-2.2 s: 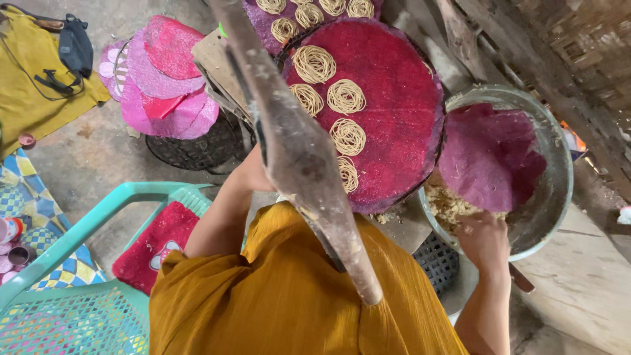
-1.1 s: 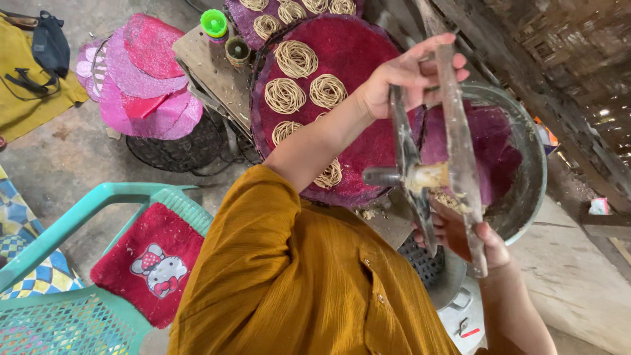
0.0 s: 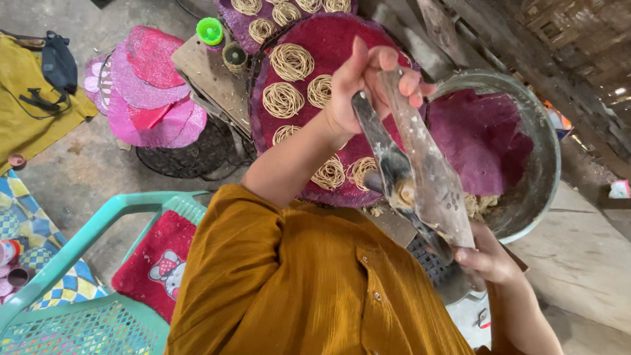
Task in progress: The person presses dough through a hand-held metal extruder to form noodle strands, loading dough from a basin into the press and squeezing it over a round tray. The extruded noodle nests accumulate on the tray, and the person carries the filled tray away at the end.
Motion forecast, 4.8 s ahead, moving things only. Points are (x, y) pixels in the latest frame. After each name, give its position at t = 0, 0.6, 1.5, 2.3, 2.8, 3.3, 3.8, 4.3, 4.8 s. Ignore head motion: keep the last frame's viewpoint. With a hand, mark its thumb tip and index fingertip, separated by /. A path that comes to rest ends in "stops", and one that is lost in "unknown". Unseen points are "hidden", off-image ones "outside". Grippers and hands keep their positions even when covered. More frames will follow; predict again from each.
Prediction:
dark noodle press barrel with handles: (396, 179) (413, 156) (393, 129) (408, 139) (421, 144) (381, 84) (375, 66) (363, 72) (390, 98)
wooden press plunger with handles: (434, 182) (447, 156) (427, 137) (440, 141) (453, 145) (405, 73) (406, 62) (392, 73) (418, 96)
left hand: (357, 41)/(387, 72) (388, 16)/(444, 10) outside outside outside outside outside outside outside
right hand: (463, 255)/(437, 228) (472, 218)/(447, 193) (448, 191)/(442, 178) (471, 200)/(444, 194) (482, 192)/(455, 196) (439, 111)/(416, 130) (443, 114)/(433, 128) (426, 123)/(420, 115) (456, 143)/(438, 142)

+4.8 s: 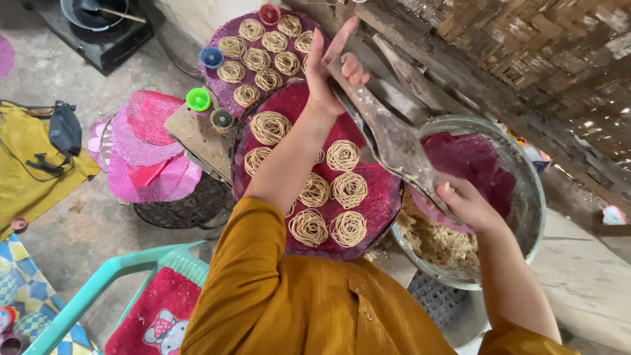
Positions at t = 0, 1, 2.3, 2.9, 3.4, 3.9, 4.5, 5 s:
dark noodle press barrel with handles: (371, 146) (388, 159) (443, 158) (487, 233) (456, 223) (399, 179) (342, 207) (356, 217)
wooden press plunger with handles: (396, 143) (418, 160) (464, 151) (522, 264) (566, 329) (495, 231) (414, 243) (407, 243)
wooden-handled dough spatula: (488, 290) (488, 290) (488, 290) (488, 290) (488, 290) (474, 273) (492, 268) (463, 251)
left hand: (315, 34)/(354, 19) (336, 39)/(377, 35) (421, 171)/(447, 130) (459, 227)/(470, 223) (445, 230)/(451, 210) (436, 208)/(457, 154) (374, 233)/(382, 212) (364, 202)/(389, 200)
right hand: (438, 183)/(423, 181) (453, 195)/(450, 188) (472, 214)/(450, 210) (493, 243)/(517, 235) (622, 320)/(628, 319) (469, 254)/(489, 240) (482, 266)/(495, 278) (451, 250)/(455, 250)

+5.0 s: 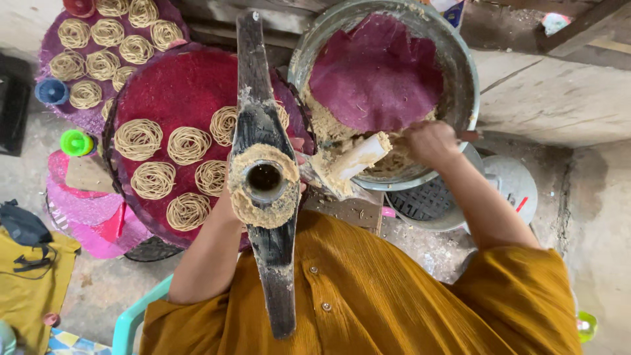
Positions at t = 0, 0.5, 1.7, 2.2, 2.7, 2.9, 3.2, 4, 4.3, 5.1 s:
dark noodle press barrel with handles: (264, 179) (258, 192) (267, 175) (353, 126) (363, 110) (341, 89) (371, 102) (338, 90) (371, 115) (356, 87)
wooden press plunger with handles: (330, 176) (326, 183) (317, 185) (339, 168) (345, 162) (340, 146) (350, 153) (356, 155) (348, 165) (356, 144)
wooden-handled dough spatula: (414, 141) (411, 153) (437, 150) (456, 123) (461, 141) (499, 111) (489, 111) (452, 113) (486, 113) (421, 136)
left hand: (260, 161)/(293, 142) (252, 164)/(283, 153) (289, 191)/(284, 151) (341, 131)/(345, 108) (350, 113)/(346, 96) (338, 98)/(334, 88) (355, 108)/(357, 89) (336, 93)/(326, 78) (355, 119)/(358, 100) (347, 89)/(343, 74)
right hand: (409, 143)/(415, 140) (395, 152)/(408, 145) (449, 160)/(440, 146) (465, 124)/(461, 122) (416, 117)/(406, 103) (494, 89)/(512, 74) (444, 99)/(439, 99) (458, 106)/(467, 85) (443, 111)/(436, 101) (424, 133)/(434, 119)

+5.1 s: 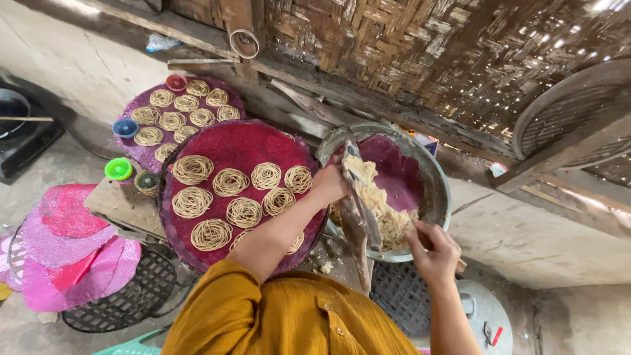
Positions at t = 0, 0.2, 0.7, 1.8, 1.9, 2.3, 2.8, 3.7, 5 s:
dark noodle press barrel with handles: (359, 187) (378, 192) (371, 192) (367, 181) (370, 186) (366, 187) (362, 190) (347, 174) (295, 209)
wooden press plunger with handles: (353, 232) (365, 236) (352, 226) (359, 238) (362, 238) (358, 236) (353, 236) (353, 229) (323, 195)
wooden-handled dough spatula: (409, 225) (419, 211) (417, 220) (416, 194) (394, 202) (413, 211) (403, 217) (420, 231) (422, 243)
left hand: (352, 187)/(350, 177) (363, 192)/(361, 185) (362, 193)/(362, 181) (352, 185)/(354, 174) (357, 184)/(357, 175) (354, 186)/(354, 176) (353, 183)/(352, 175) (354, 184)/(356, 173) (298, 221)/(295, 205)
right hand: (410, 228)/(418, 219) (415, 214)/(424, 207) (428, 226)/(420, 227) (418, 201)/(424, 195) (402, 213)/(404, 208) (411, 213)/(422, 211) (402, 223)/(412, 218) (422, 235)/(426, 227) (316, 251)/(335, 204)

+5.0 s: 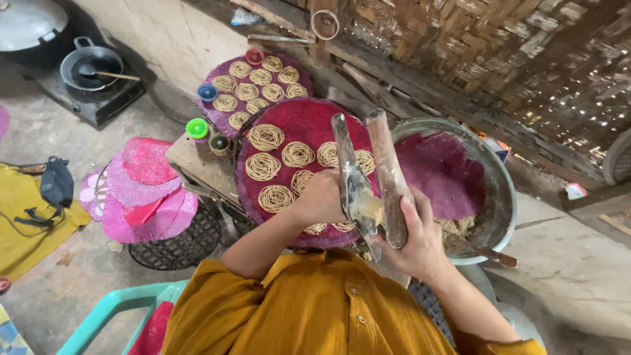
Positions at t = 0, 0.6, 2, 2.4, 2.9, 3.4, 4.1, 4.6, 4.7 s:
dark noodle press barrel with handles: (355, 192) (231, 228) (210, 260) (263, 198) (309, 234) (293, 206) (290, 204) (301, 214) (301, 208)
wooden press plunger with handles: (390, 182) (192, 231) (163, 264) (311, 200) (353, 179) (320, 185) (324, 194) (330, 206) (331, 201)
left hand: (356, 205)/(355, 188) (221, 238)/(208, 200) (216, 251)/(209, 222) (285, 222)/(277, 197) (248, 189)/(267, 95) (212, 124)/(239, 122) (186, 136)/(214, 142) (224, 154)/(248, 156) (228, 146)/(255, 141)
right hand: (372, 236)/(405, 192) (391, 176)/(388, 181) (367, 248)/(359, 246) (396, 264)/(365, 240) (432, 248)/(342, 245) (367, 216)/(343, 210) (388, 238)/(375, 227) (391, 251)/(375, 235) (394, 244)/(374, 233)

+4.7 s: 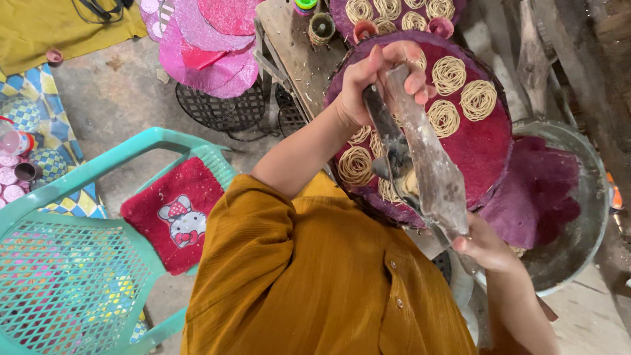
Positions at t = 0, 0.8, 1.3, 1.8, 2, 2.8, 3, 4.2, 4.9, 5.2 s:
dark noodle press barrel with handles: (396, 160) (461, 197) (457, 210) (439, 212) (449, 213) (483, 182) (482, 162) (511, 157) (518, 118) (510, 146)
wooden press plunger with handles: (436, 173) (498, 208) (491, 231) (469, 233) (479, 236) (517, 197) (514, 182) (541, 173) (547, 128) (539, 161)
left hand: (372, 46)/(411, 58) (496, 53)/(548, 69) (492, 58)/(548, 74) (463, 73)/(516, 91) (482, 87)/(527, 107) (516, 34)/(560, 45) (522, 8)/(571, 19) outside/(605, 12) outside outside
right hand: (464, 246)/(437, 214) (512, 273)/(467, 256) (499, 293)/(469, 275) (471, 292)/(449, 278) (481, 294)/(458, 277) (517, 242)/(495, 253) (510, 241)/(494, 242) (544, 231)/(517, 227) (551, 193)/(544, 185) (542, 211)/(539, 202)

